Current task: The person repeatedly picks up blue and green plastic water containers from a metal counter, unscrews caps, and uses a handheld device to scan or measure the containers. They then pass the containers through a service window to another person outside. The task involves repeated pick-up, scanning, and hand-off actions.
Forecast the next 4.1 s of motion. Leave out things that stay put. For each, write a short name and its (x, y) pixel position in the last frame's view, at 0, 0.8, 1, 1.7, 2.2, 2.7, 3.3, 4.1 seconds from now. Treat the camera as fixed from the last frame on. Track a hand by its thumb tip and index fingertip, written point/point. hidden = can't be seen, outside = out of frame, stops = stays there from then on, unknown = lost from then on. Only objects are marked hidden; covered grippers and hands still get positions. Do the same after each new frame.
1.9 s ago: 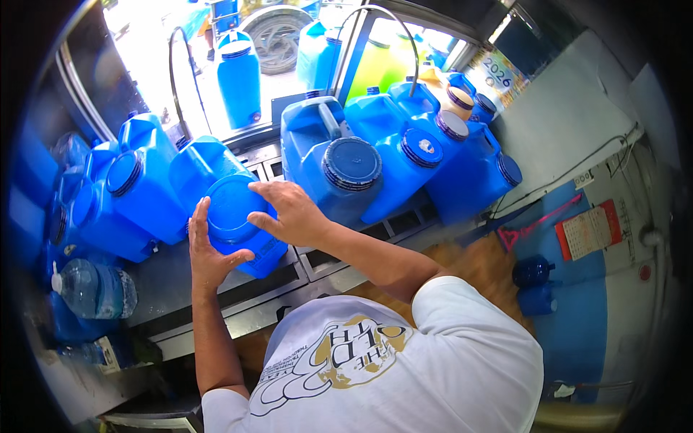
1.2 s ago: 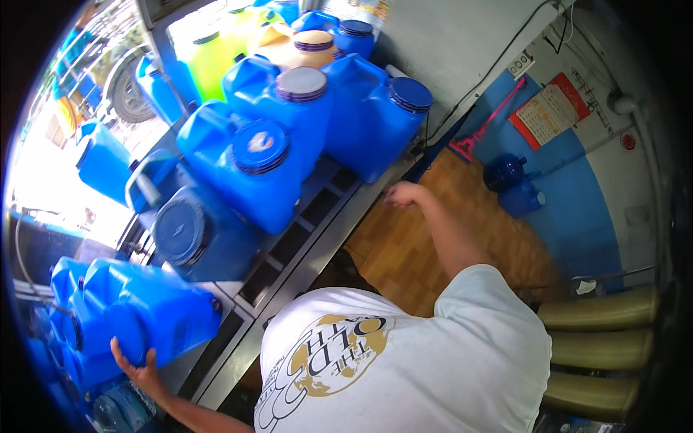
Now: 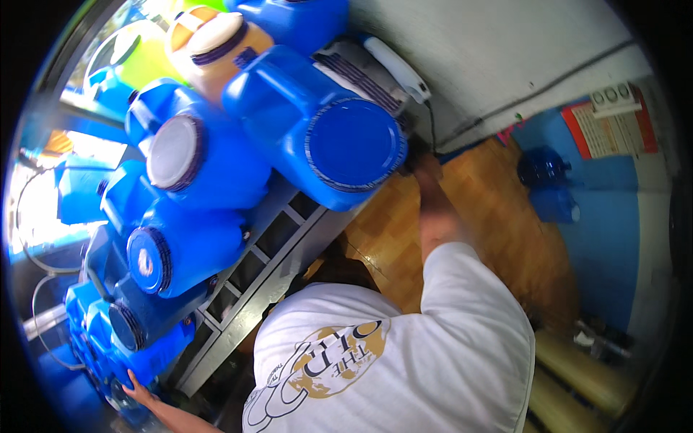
purple printed cap seal band: hidden hidden hidden (400, 203) (194, 359) (154, 390) (140, 386) (134, 369)
left hand: (128, 369)/(122, 375) (132, 365)/(128, 383) (132, 367)/(127, 384) (136, 362)/(123, 378) (139, 367)/(123, 381) (157, 388)/(146, 385) (142, 390)/(133, 385) (116, 371)/(118, 366)
right hand: (411, 154)/(425, 158) (427, 141)/(430, 142) (424, 139)/(428, 138) (388, 198)/(392, 199) (188, 356)/(187, 355) (137, 385)/(131, 378) (144, 383)/(141, 378) (110, 352)/(109, 345)

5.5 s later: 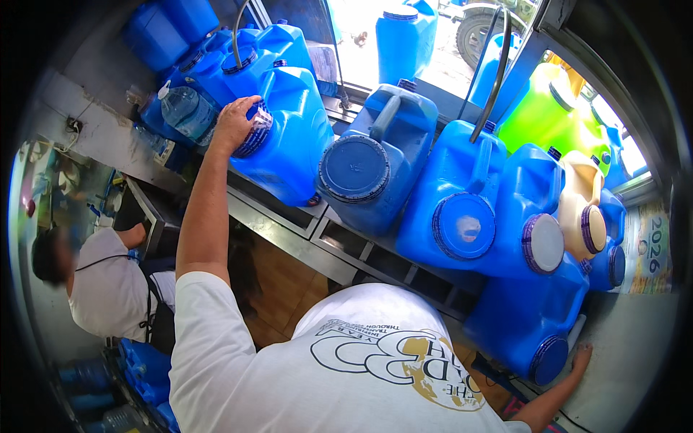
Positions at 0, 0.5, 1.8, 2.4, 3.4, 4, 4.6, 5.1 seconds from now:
purple printed cap seal band: (256, 132) (258, 136) (260, 146) stops
white heat gun with blue nozzle: (575, 331) (573, 333) (343, 194) (324, 157) (323, 145) (320, 147) (319, 149) (318, 140)
left hand: (258, 112)/(257, 96) (267, 112)/(257, 98) (279, 137)/(276, 96) (269, 156)/(270, 96) (263, 155)/(277, 106) (265, 153)/(276, 106) (266, 150)/(268, 96) (254, 163)/(236, 127)
right hand: (581, 343)/(588, 341) (552, 345)/(558, 347) (354, 248)/(367, 201) (335, 169)/(341, 152) (326, 166)/(336, 140) (327, 170)/(334, 144) (326, 172)/(332, 142) (327, 160)/(335, 130)

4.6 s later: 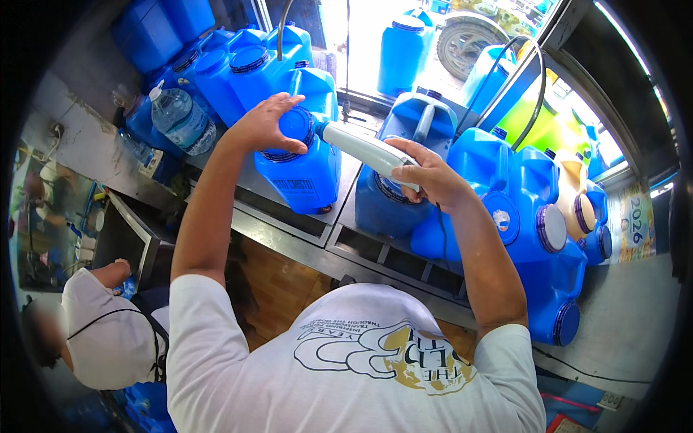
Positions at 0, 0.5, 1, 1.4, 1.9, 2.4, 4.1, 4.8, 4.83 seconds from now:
white heat gun with blue nozzle: (370, 152) (371, 142) (370, 152) (379, 146) (373, 149) (343, 159) (344, 94) (366, 111) (366, 114)
left hand: (301, 152)/(300, 96) (285, 167)/(262, 128) (299, 162)/(244, 122) (318, 153)/(240, 136) (319, 148)/(240, 135) (303, 160)/(237, 138) (297, 175)/(252, 114) (302, 106)/(318, 98) (305, 109)/(320, 103)
right hand: (393, 174)/(385, 145) (397, 162)/(389, 134) (402, 175)/(389, 140) (407, 169)/(398, 135) (404, 173)/(391, 135) (381, 180)/(362, 142) (371, 87)/(360, 70) (403, 116)/(388, 92) (405, 119)/(390, 94)

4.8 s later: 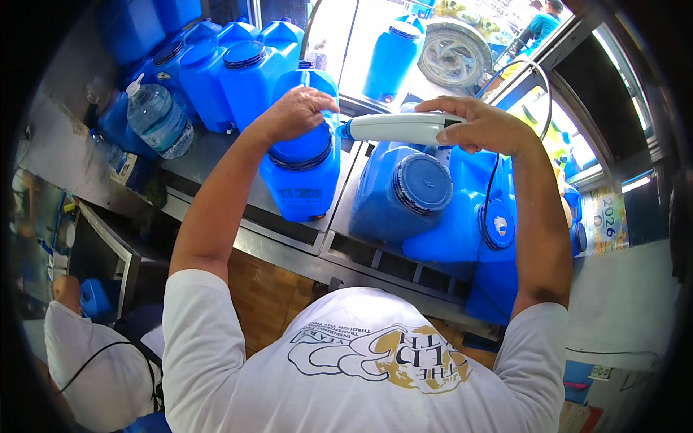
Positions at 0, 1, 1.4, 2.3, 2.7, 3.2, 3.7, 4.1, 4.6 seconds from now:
white heat gun with blue nozzle: (398, 129) (387, 186) (377, 206) (366, 212) (354, 220) (375, 207) (353, 220) (343, 223) (468, 229)
left hand: (317, 114)/(333, 109) (257, 127)/(263, 112) (252, 129)/(261, 111) (255, 134)/(256, 111) (254, 129)/(262, 107) (247, 142)/(255, 118) (243, 154)/(253, 125) (242, 182)/(262, 147) (300, 174)/(261, 122)
right hand: (442, 139)/(420, 110) (424, 222)/(409, 178) (410, 243)/(401, 199) (396, 257)/(394, 214) (387, 262)/(387, 220) (392, 256)/(396, 215) (383, 267)/(387, 224) (368, 268)/(370, 228) (470, 281)/(489, 247)

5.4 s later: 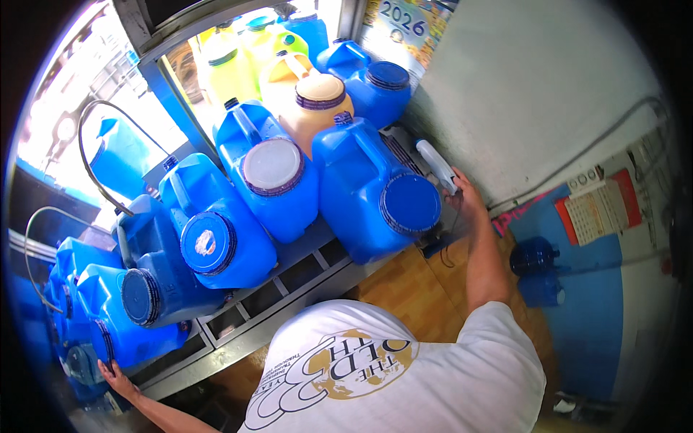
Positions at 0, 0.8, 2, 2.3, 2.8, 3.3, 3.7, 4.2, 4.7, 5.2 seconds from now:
metal-framed sliding window pane: (260, 60) (260, 60) (239, 75) (235, 77) (230, 80) (230, 80) (226, 82) (167, 114) (147, 131) (147, 131)
left hand: (108, 357)/(97, 358) (116, 359)/(101, 362) (117, 370)/(105, 370) (118, 362)/(104, 370) (116, 362)/(104, 371) (118, 365)/(105, 373) (118, 368)/(106, 373) (119, 373)/(106, 375) (114, 382)/(108, 380) (117, 373)/(104, 377)
right hand: (456, 176)/(452, 167) (337, 80)/(331, 66) (286, 14)/(315, 10) (283, 18)/(299, 16) (285, 64)/(296, 59) (288, 64)/(296, 64) (270, 38)/(296, 31) (219, 73)/(230, 55) (238, 57)/(239, 53) (276, 42)/(275, 31)

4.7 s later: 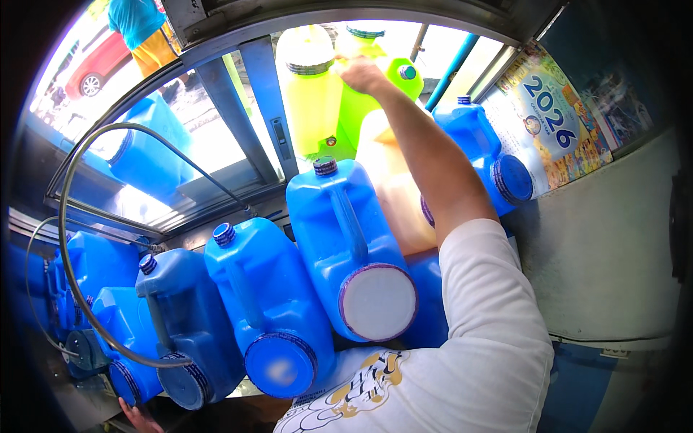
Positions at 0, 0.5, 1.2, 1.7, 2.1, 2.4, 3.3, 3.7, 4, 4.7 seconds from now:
lime green water jug: (377, 78) (368, 79) (394, 79) (411, 76) (407, 77) (413, 74) stops
lime green water jug: (312, 95) (312, 95) (312, 95) (312, 95) (312, 95) (312, 95) (311, 102) (310, 102) (308, 106) (304, 109)
left hand: (128, 403)/(118, 394) (132, 396)/(114, 392) (132, 386)/(111, 380) (127, 387)/(108, 378) (129, 385)/(110, 375) (121, 372)/(104, 372) (124, 378)/(107, 371) (125, 377)/(106, 368) (127, 379)/(107, 368) (130, 383)/(108, 371)
right hand: (333, 71)/(333, 64) (380, 59)/(381, 43) (400, 62)/(404, 55) (435, 58)/(440, 50) (421, 71)/(435, 52) (343, 63)/(355, 44) (282, 83)/(293, 48) (288, 89)/(296, 57) (292, 85)/(296, 60) (276, 67)/(281, 50)

